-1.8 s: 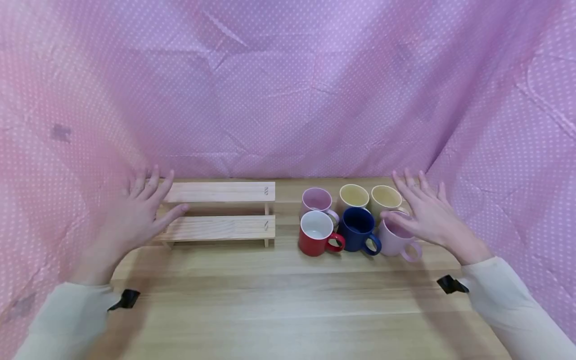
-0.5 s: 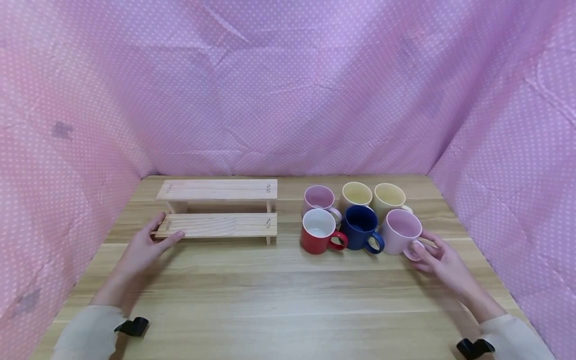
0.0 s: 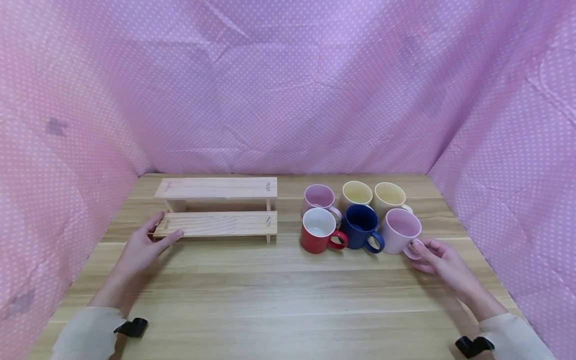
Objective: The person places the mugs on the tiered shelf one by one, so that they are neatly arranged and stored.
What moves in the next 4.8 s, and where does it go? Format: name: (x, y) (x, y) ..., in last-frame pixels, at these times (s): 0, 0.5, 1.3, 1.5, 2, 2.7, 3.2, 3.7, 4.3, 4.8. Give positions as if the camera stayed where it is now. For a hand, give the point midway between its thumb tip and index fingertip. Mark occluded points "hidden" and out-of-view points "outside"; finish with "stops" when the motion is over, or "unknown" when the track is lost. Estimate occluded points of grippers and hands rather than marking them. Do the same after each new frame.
light pink mug: (400, 231) (400, 231) (400, 230) (400, 231) (407, 214) (375, 190) (329, 180) (263, 174) (196, 170) (174, 171)
right hand: (414, 247) (412, 247) (413, 247) (414, 246) (432, 231) (405, 204) (354, 187) (283, 178) (210, 172) (183, 174)

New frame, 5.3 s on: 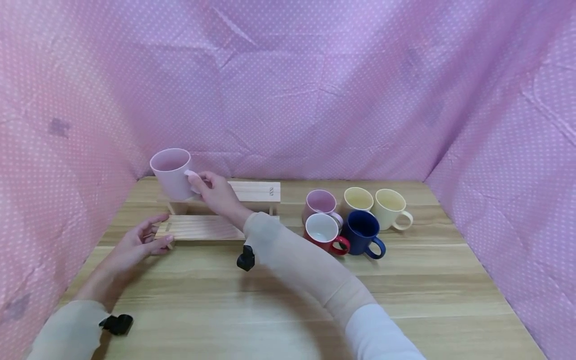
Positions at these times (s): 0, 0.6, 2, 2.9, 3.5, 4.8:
right hand: (184, 178) (186, 184) (265, 178) (389, 206) (393, 238) (376, 249)

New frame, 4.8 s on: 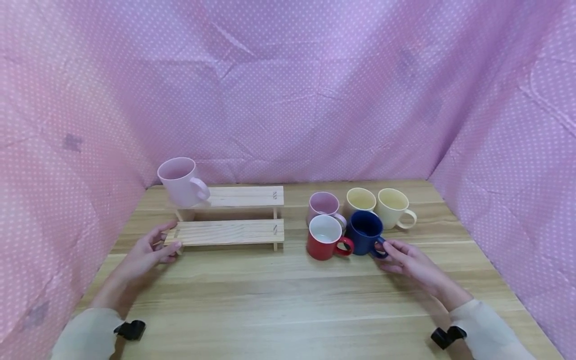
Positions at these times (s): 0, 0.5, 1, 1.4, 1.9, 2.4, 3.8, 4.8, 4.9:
dark blue mug: (364, 232) (364, 232) (364, 232) (364, 233) (369, 223) (370, 218) (281, 179) (226, 180) (225, 180)
right hand: (381, 247) (379, 247) (380, 249) (379, 249) (387, 241) (389, 237) (296, 189) (234, 187) (233, 187)

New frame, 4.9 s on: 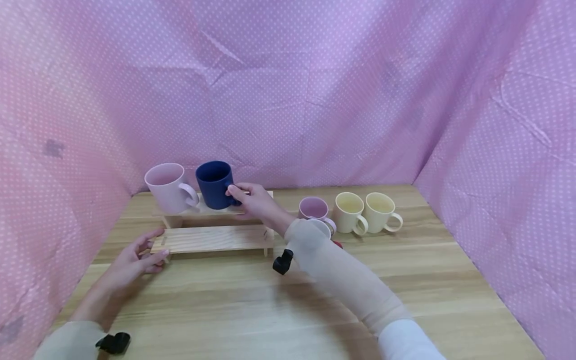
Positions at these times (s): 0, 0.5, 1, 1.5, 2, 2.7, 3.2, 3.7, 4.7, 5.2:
right hand: (223, 191) (221, 191) (224, 192) (223, 192) (228, 195) (264, 199) (312, 205) (333, 233) (333, 248) (329, 246)

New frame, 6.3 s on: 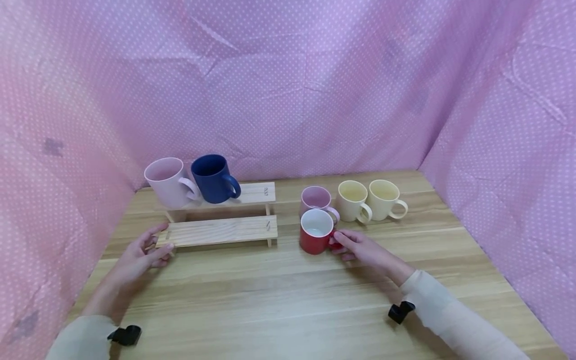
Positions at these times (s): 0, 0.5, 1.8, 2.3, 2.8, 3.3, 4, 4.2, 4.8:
red mug with white inside: (316, 231) (315, 231) (310, 231) (298, 206) (278, 184) (261, 174) (255, 174) stops
right hand: (331, 240) (330, 241) (328, 239) (318, 217) (298, 192) (278, 180) (269, 177) stops

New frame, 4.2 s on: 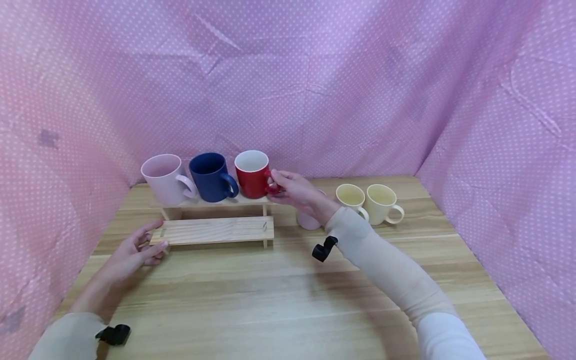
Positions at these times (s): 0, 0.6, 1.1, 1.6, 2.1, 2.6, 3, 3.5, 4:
right hand: (267, 178) (266, 181) (268, 182) (275, 184) (299, 197) (366, 191) (400, 205) (391, 216) (392, 214)

